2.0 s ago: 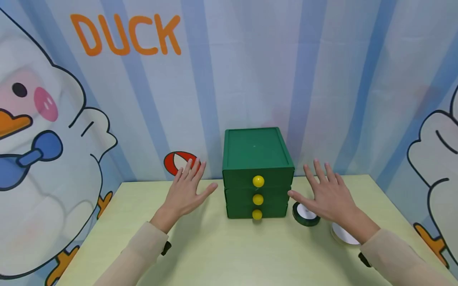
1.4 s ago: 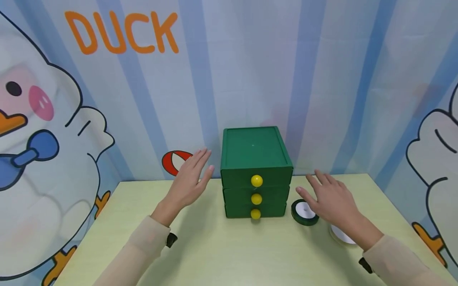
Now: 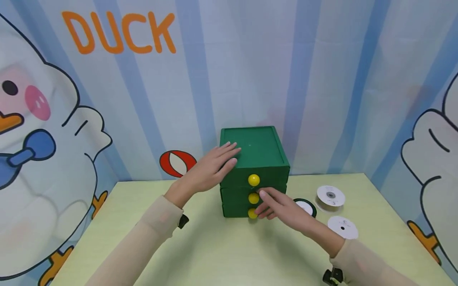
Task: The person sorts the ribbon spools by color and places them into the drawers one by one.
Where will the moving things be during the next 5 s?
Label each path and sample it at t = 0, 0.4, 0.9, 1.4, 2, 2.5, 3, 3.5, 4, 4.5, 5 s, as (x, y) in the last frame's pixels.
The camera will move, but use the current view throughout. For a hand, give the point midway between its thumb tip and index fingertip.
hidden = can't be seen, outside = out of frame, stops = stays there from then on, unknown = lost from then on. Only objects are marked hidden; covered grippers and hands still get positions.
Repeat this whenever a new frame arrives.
green top drawer with yellow knob: (254, 177) (254, 177) (254, 177) (254, 177) (253, 178) (254, 180) (254, 183) (255, 188) (256, 192) (257, 199) (258, 204)
right hand: (256, 190) (252, 185) (250, 180) (246, 179) (250, 179) (251, 181) (251, 183) (251, 187) (252, 191) (252, 198) (252, 203)

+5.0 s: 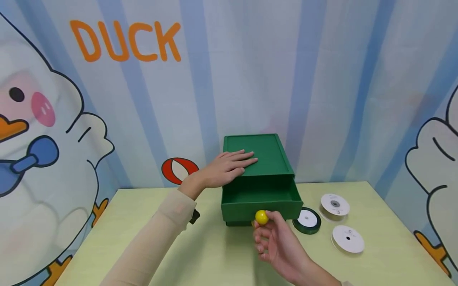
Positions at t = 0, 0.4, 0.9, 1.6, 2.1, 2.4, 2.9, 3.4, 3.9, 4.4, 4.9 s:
green top drawer with yellow knob: (261, 211) (263, 218) (265, 222) (265, 228) (265, 232) stops
right hand: (255, 211) (257, 218) (259, 222) (258, 229) (257, 232) (258, 232) (276, 265) (301, 238) (322, 219) (330, 226) (331, 230)

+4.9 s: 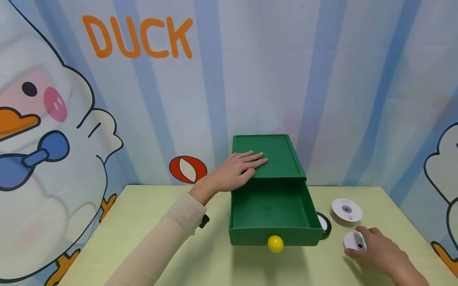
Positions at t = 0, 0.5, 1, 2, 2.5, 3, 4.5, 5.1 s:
white spool of pale ribbon: (359, 245) (357, 245) (358, 230) (326, 184) (301, 183) (288, 185) (269, 203) (265, 215)
right hand: (342, 236) (341, 237) (343, 221) (314, 177) (290, 177) (276, 180) (257, 200) (257, 214)

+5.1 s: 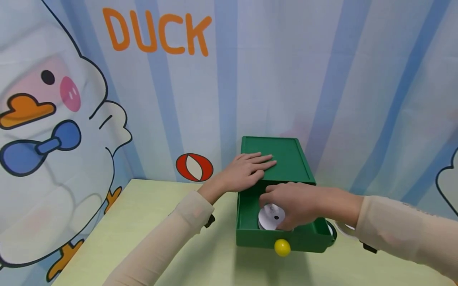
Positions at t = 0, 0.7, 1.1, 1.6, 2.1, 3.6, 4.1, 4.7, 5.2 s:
white spool of pale ribbon: (274, 218) (273, 223) (285, 225) stops
right hand: (264, 216) (264, 219) (262, 216) (260, 206) (265, 205) (283, 252) (278, 255) (272, 245) (271, 237)

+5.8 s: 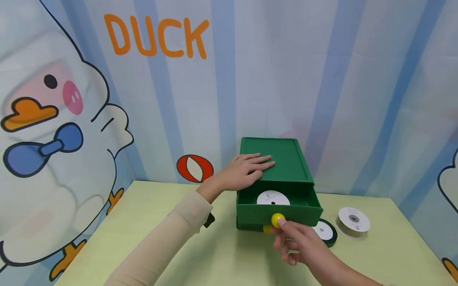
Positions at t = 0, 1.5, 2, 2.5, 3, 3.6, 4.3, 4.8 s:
green top drawer with yellow knob: (278, 215) (275, 192) stops
right hand: (269, 219) (266, 195) (266, 193) (266, 193) (267, 193) (267, 193) (275, 194) (285, 194)

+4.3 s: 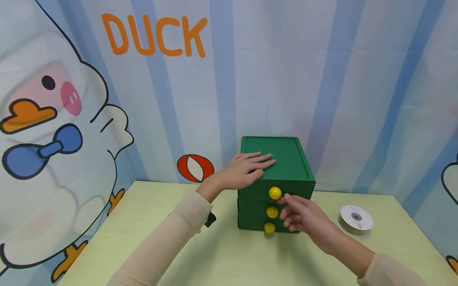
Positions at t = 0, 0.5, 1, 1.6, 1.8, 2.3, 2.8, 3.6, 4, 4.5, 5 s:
right hand: (276, 193) (287, 193) (291, 197) (286, 203) (284, 206) (279, 208) (272, 210) (263, 209) (263, 209) (264, 212) (265, 217)

